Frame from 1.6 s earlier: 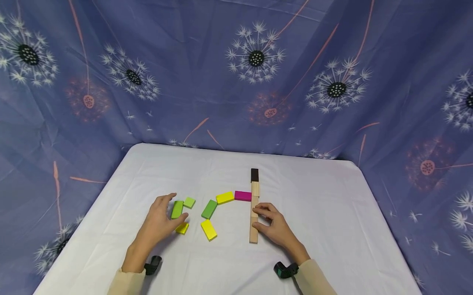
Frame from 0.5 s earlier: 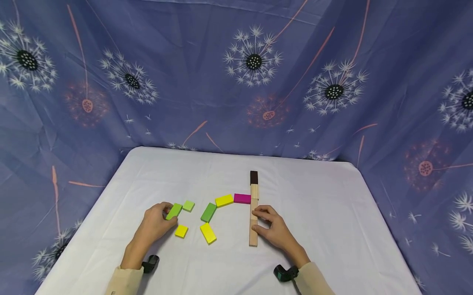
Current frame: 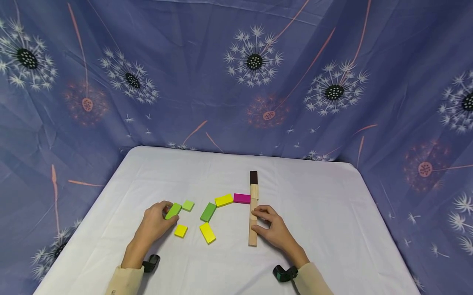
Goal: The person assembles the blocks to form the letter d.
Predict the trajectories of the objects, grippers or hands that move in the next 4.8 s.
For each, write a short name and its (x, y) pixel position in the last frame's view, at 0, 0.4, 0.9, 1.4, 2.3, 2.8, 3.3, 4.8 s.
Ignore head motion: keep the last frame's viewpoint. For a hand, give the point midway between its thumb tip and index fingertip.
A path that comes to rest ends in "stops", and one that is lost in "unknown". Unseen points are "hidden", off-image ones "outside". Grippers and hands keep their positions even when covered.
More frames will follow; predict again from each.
long light green block: (173, 211) (171, 212) (180, 212) (196, 219) (221, 240) (223, 245) stops
left hand: (172, 215) (169, 215) (178, 214) (196, 222) (222, 244) (224, 250) (224, 249) (218, 237)

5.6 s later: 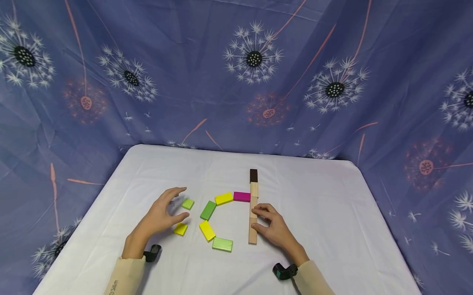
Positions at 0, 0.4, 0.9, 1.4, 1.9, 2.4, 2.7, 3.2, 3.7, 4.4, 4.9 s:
small light green square block: (188, 203) (188, 203) (188, 204) (189, 204) (191, 206) (200, 213) (202, 216) (209, 222) (223, 234) (237, 246) (237, 247)
left hand: (186, 204) (182, 202) (186, 205) (186, 206) (189, 209) (198, 217) (200, 220) (207, 227) (222, 239) (237, 252) (238, 253)

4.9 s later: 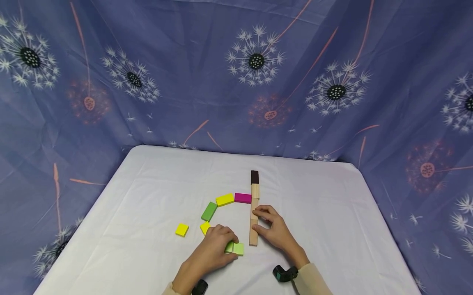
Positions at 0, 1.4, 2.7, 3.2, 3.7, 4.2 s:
small yellow square block: (182, 229) (182, 229) (182, 229) (183, 229) (185, 230) (194, 228)
left hand: (238, 254) (214, 228) (183, 230) (182, 234) (187, 234) (195, 232)

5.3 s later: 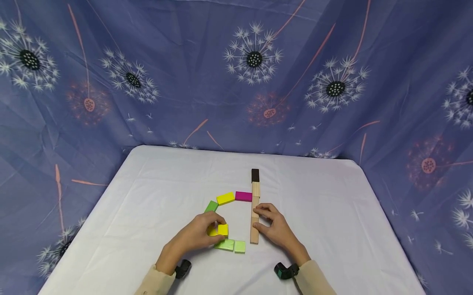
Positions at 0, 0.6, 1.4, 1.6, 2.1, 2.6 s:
small yellow square block: (222, 230) (236, 238) (250, 246) stops
left hand: (224, 235) (237, 244) (252, 251) stops

